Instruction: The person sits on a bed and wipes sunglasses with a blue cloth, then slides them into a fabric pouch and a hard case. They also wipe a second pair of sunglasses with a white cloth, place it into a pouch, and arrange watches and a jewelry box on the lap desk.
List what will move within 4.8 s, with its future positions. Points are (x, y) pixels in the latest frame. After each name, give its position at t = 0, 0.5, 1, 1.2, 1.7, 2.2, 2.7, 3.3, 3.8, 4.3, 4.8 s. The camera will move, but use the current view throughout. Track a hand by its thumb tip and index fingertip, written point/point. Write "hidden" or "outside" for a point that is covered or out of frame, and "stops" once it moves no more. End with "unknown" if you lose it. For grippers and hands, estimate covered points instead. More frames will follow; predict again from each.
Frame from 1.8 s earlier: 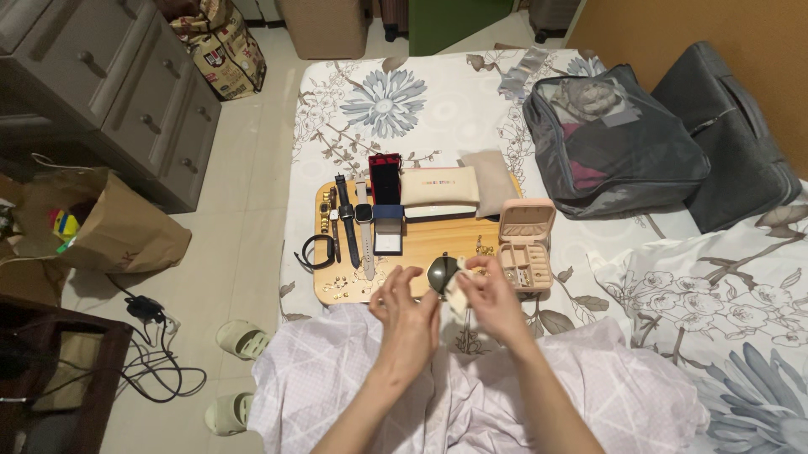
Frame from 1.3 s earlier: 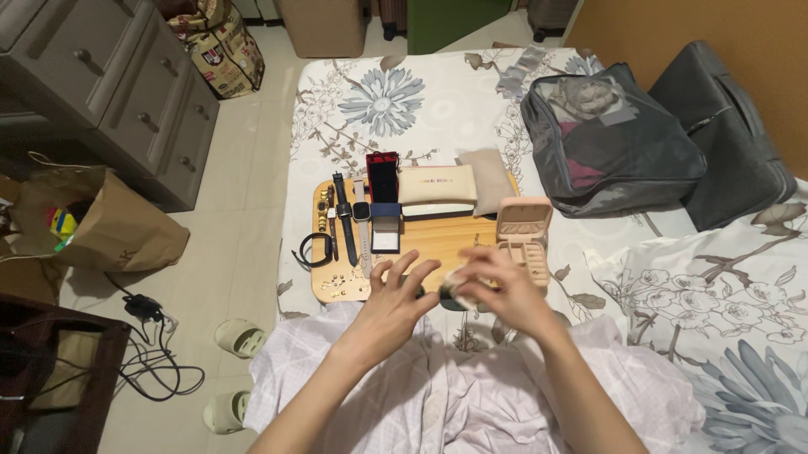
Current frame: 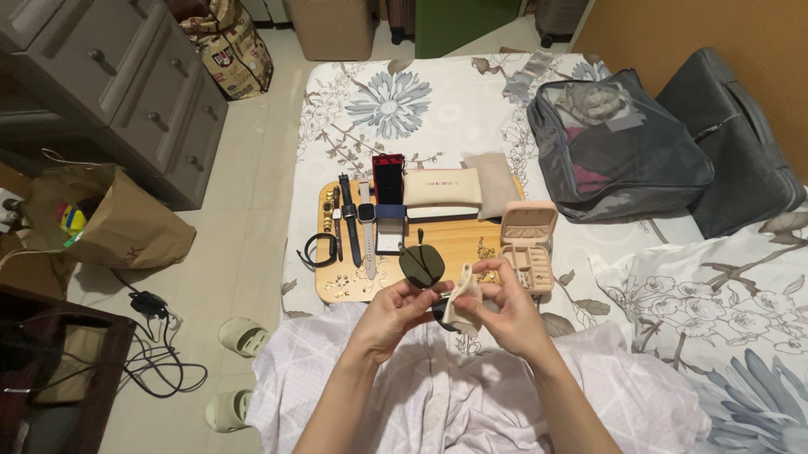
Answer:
dark-lensed sunglasses: (436, 289) (434, 289) (432, 293) (430, 295) (430, 300) (433, 300) (422, 309) (367, 278) (390, 300) (416, 297) (404, 279)
white cleaning cloth: (461, 304) (453, 309) (460, 314) (457, 318) (463, 319) (462, 329) (464, 340) (468, 341) (463, 322) (454, 325) (453, 312)
left hand: (431, 295)/(439, 285) (432, 294)/(443, 278) (430, 300)/(442, 283) (426, 296)/(434, 277) (424, 303)/(431, 282) (430, 302)/(434, 289) (420, 312)/(419, 294) (371, 292)/(369, 279) (386, 302)/(391, 289) (408, 301)/(409, 296) (394, 274)/(410, 261)
right hand: (459, 300)/(470, 272) (447, 318)/(453, 298) (443, 316)/(441, 315) (446, 310)/(440, 314) (451, 311)/(447, 317) (445, 324)/(450, 322) (449, 332)/(444, 334) (475, 327)/(470, 317) (459, 291)/(442, 284) (458, 305)/(437, 298) (460, 289)/(438, 302)

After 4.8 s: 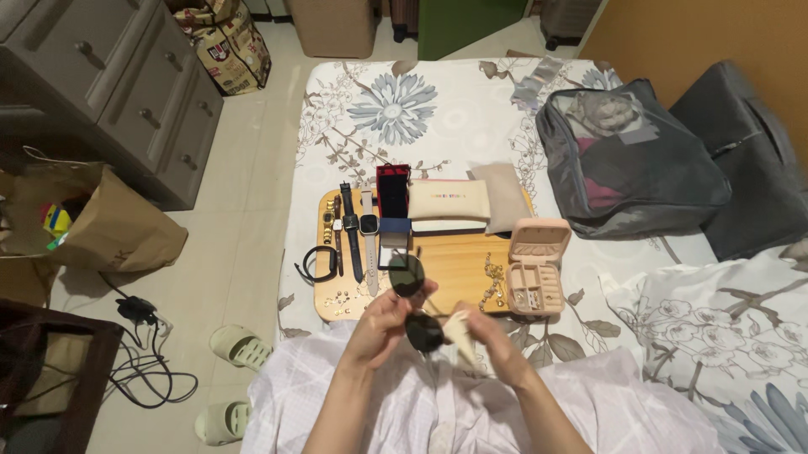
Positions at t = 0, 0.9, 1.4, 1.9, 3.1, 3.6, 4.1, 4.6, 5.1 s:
dark-lensed sunglasses: (415, 304) (414, 282) (416, 275) (419, 273) (451, 343) (455, 351) (470, 348) (495, 327) (520, 321)
white cleaning cloth: (465, 339) (441, 287) stops
translucent gray-beige pouch: (504, 195) (504, 195) (494, 186) (472, 211) (488, 335) (480, 337) (481, 346) (494, 328) (523, 324)
left hand: (405, 299)/(422, 284) (409, 280)/(408, 286) (410, 268)/(418, 271) (410, 267)/(414, 272) (454, 335)/(440, 340) (459, 347)/(444, 344) (460, 346)/(464, 331) (461, 259)/(456, 253) (440, 283)/(424, 278)
right hand: (474, 317)/(450, 329) (477, 176)/(510, 159) (477, 165)/(515, 148) (473, 214)/(484, 163) (456, 359)/(507, 278) (460, 356)/(485, 284) (453, 363)/(496, 283) (468, 351)/(518, 273) (491, 348)/(550, 273)

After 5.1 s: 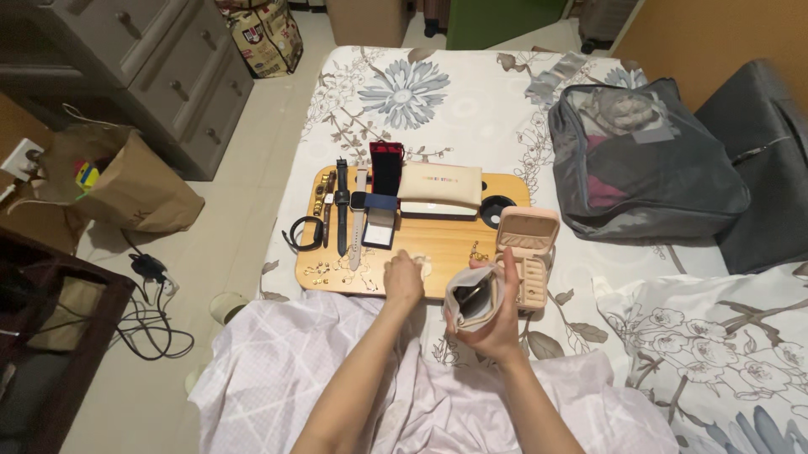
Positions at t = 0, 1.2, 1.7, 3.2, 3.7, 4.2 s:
translucent gray-beige pouch: (473, 300) (486, 300) (475, 291) (484, 136) (518, 179) (513, 192)
left hand: (420, 264)/(405, 258) (482, 315)/(490, 299) (468, 308)/(467, 293) (476, 125)/(467, 121) (500, 164)/(498, 158) (509, 174)/(502, 168)
right hand: (442, 323)/(509, 252) (437, 319)/(505, 267) (444, 308)/(505, 264) (567, 256)/(564, 238) (565, 253)/(557, 242) (556, 254)/(549, 246)

